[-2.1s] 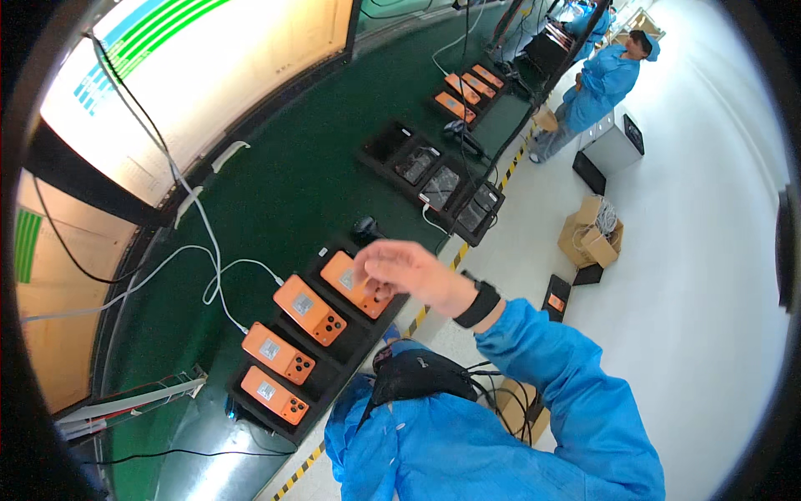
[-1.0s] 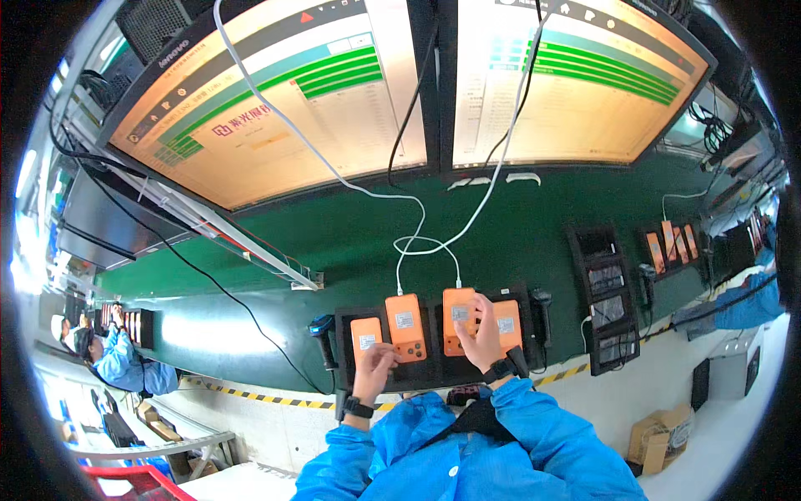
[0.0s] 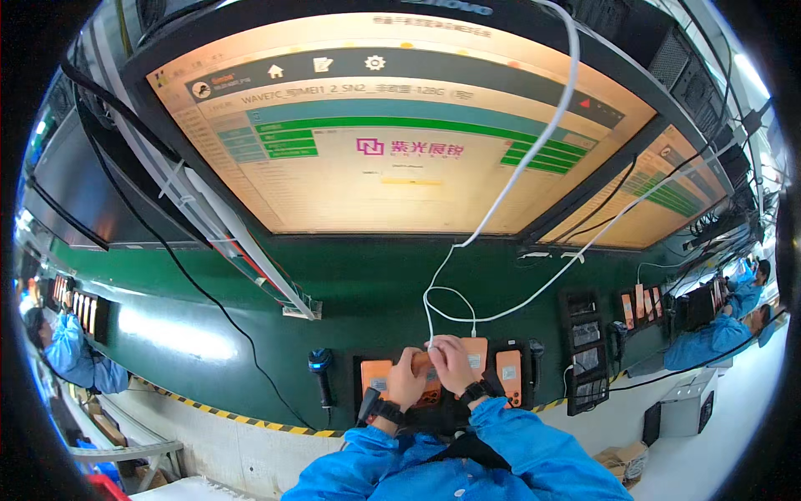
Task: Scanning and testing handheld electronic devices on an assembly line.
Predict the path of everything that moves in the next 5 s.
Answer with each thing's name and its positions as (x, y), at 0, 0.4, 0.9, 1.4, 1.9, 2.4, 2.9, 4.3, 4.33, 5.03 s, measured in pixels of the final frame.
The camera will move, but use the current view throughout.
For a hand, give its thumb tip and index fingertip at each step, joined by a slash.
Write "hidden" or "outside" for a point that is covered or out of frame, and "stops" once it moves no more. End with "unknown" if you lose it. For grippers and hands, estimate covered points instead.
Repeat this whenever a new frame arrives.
black foam tray: (441, 382) (441, 382) (441, 382) (441, 382) (444, 390) (455, 385) (434, 302) (459, 257) stops
orange smartphone: (374, 380) (374, 380) (374, 380) (374, 380) (375, 394) (384, 396) (372, 301) (415, 254) stops
orange smartphone: (425, 376) (421, 383) (421, 394) (421, 394) (419, 393) (427, 393) (410, 304) (447, 253) stops
orange smartphone: (474, 359) (474, 359) (474, 359) (474, 359) (470, 384) (483, 378) (456, 299) (481, 250) stops
orange smartphone: (508, 377) (508, 377) (508, 377) (508, 377) (505, 379) (523, 370) (492, 293) hidden hidden (495, 262)
white USB cable: (457, 247) (422, 247) (386, 247) (416, 276) (343, 281) (292, 291) (330, 288) (412, 265) (420, 267) (462, 292)
white USB cable: (519, 304) (519, 304) (519, 304) (501, 293) (543, 330) (559, 316) (539, 290) (535, 317) (527, 317) (514, 323)
black and blue barcode scanner: (322, 373) (322, 373) (322, 373) (322, 373) (322, 373) (322, 373) (322, 373) (322, 373) (316, 371) (362, 408)
left hand: (424, 366)/(419, 356) (425, 382)/(420, 371) (420, 368)/(418, 366) (363, 387)/(369, 391) (350, 405)/(338, 410) (340, 416)/(326, 424) (341, 319)/(331, 324) (314, 383)/(299, 376) (316, 380)/(301, 374) (373, 421)/(365, 424)
right hand: (436, 350)/(435, 347) (427, 352)/(422, 361) (430, 375)/(427, 368) (460, 332)/(462, 337) (510, 364)/(506, 356) (527, 389)/(534, 391) (513, 313)/(516, 318) (450, 383)/(448, 394) (452, 380)/(450, 390) (398, 391)/(392, 389)

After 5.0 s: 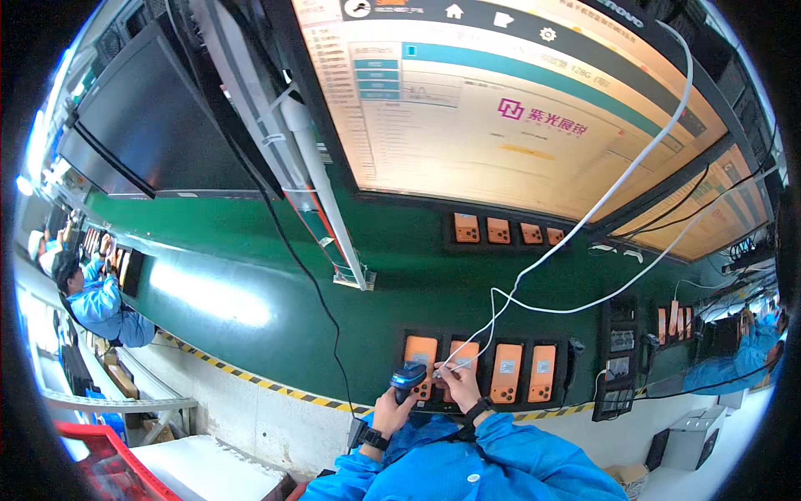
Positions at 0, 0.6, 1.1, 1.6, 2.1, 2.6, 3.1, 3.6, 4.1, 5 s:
orange smartphone: (419, 363) (419, 363) (419, 366) (426, 366) (437, 383) (427, 385) (421, 367) (418, 346) (438, 345) (433, 353)
white USB cable: (522, 276) (544, 280) (534, 269) (549, 262) (539, 252) (534, 235) (493, 225) (456, 213) (457, 227) (458, 230)
white USB cable: (576, 309) (588, 302) (580, 293) (592, 284) (576, 279) (573, 282) (599, 320) (548, 312) (617, 325) (573, 317)
black and blue barcode scanner: (405, 382) (371, 365) (362, 351) stops
black barcode scanner: (573, 359) (573, 359) (573, 359) (573, 359) (573, 359) (573, 359) (573, 359) (573, 359) (573, 359) (557, 387)
left hand: (412, 398)/(402, 399) (384, 374)/(376, 373) (426, 359)/(412, 340) (441, 372)/(419, 349) (446, 388)/(426, 364) (441, 389)/(419, 370) (430, 367)/(408, 344) (423, 332)/(404, 308) (438, 352)/(428, 324) (505, 380)/(504, 374)
right hand: (441, 370)/(435, 367) (452, 372)/(446, 370) (457, 372)/(451, 369) (463, 362)/(459, 365) (445, 366)/(443, 361) (437, 379)/(434, 376) (461, 384)/(448, 379) (450, 402)/(442, 400) (588, 370)/(579, 370) (557, 391)/(559, 383)

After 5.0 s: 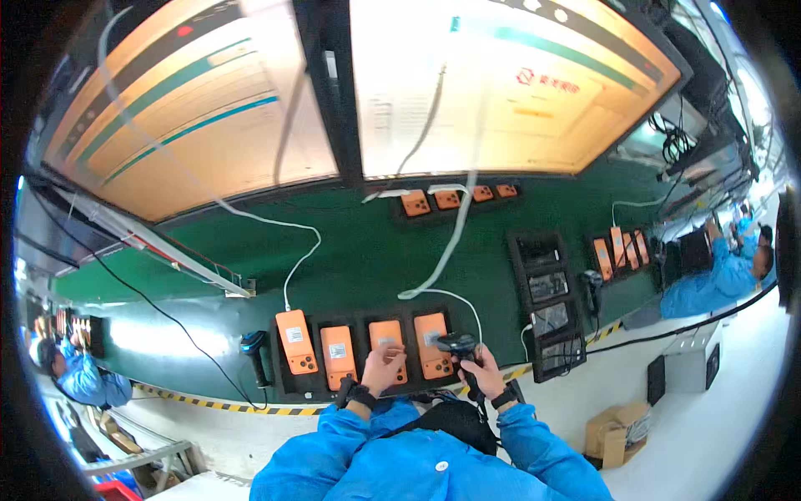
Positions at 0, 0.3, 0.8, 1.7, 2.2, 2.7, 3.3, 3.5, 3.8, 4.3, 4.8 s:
orange smartphone: (433, 346) (433, 346) (433, 346) (436, 361) (427, 331) (435, 319) (435, 319) (435, 319) (435, 319) (435, 319) hidden
white USB cable: (432, 278) (473, 265) (505, 239) (405, 284) (390, 247) (390, 247) (390, 247) (390, 247) (390, 247) (390, 247) hidden
black barcode scanner: (463, 356) (469, 353) (484, 318) (482, 323) (482, 323) (482, 323) (482, 323) (482, 323) (482, 323) (482, 323) hidden
left hand: (401, 357)/(400, 350) (412, 354)/(409, 345) (420, 335)/(416, 319) (426, 359)/(424, 351) (410, 310)/(400, 300) (438, 394)/(439, 385) (479, 410)/(480, 404) (519, 431)/(517, 427) (561, 465)/(575, 447) (621, 431)/(624, 423) (653, 369)/(649, 375)
right hand: (464, 361)/(466, 351) (473, 358)/(474, 346) (478, 325)/(491, 328) (439, 349)/(440, 343) (459, 370)/(459, 361) (484, 428)/(481, 429) (489, 432)/(489, 426) (534, 434)/(534, 427) (615, 439)/(614, 429) (663, 385)/(659, 377) (673, 321)/(666, 319)

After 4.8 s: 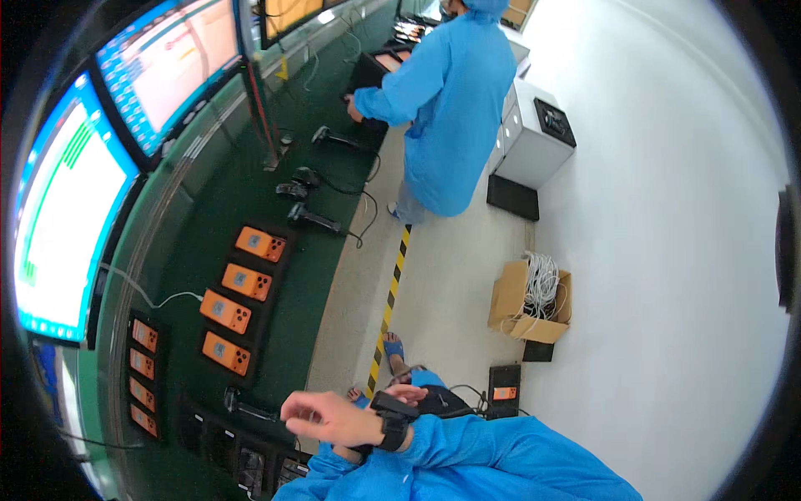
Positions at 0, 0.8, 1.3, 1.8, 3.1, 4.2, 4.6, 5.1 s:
white USB cable: (153, 304) (153, 304) (153, 304) (153, 304) (153, 304) (153, 304) (153, 304) (167, 384)
left hand: (404, 398)/(417, 390) (484, 349)/(485, 339) (477, 340)/(481, 331) (481, 350)/(489, 340) (349, 342)/(351, 328) (241, 368)/(240, 364) (222, 315)/(220, 317) (216, 306)/(217, 313)
right hand: (292, 429)/(289, 420) (448, 219)/(420, 244) (418, 222)/(390, 250) (371, 225)/(351, 250) (358, 282)/(354, 280) (277, 286)/(270, 266) (295, 275)/(297, 251) (298, 252)/(301, 229)

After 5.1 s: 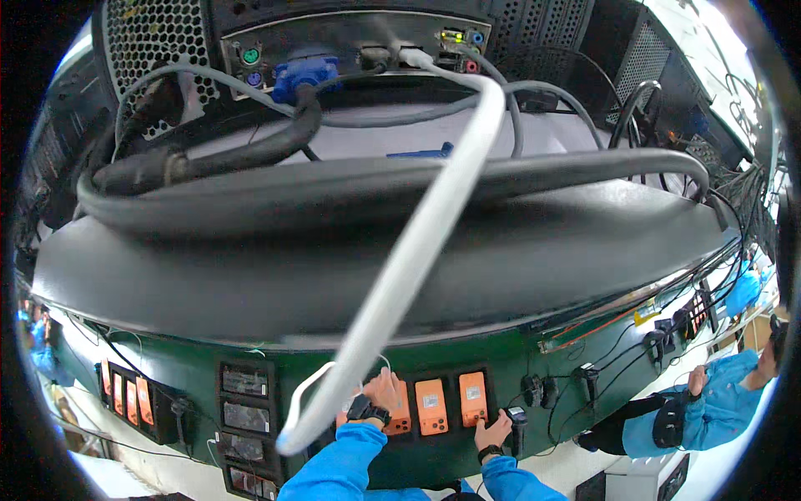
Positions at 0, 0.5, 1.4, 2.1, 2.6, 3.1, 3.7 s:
black foam tray: (417, 408) (413, 413) (387, 342) (388, 304) stops
orange smartphone: (344, 417) (347, 411) (322, 340) (336, 311) stops
orange smartphone: (398, 408) (395, 415) (374, 347) (379, 304) stops
orange smartphone: (431, 407) (431, 408) (412, 343) (414, 298) stops
orange smartphone: (473, 398) (475, 399) (449, 337) (450, 314) (450, 299) stops
white USB cable: (300, 407) (344, 392) (263, 353) (328, 395) (348, 436) (381, 378) (381, 378)
left hand: (395, 375)/(388, 378) (365, 416)/(359, 412) (313, 359)/(304, 361) (371, 406)/(375, 410) (373, 457)/(356, 446) outside outside
right hand: (481, 421)/(503, 412) (482, 421)/(503, 413) (495, 331)/(492, 334) (452, 407)/(450, 403) (459, 472)/(459, 466) (474, 494)/(471, 490) (352, 495)/(354, 489)

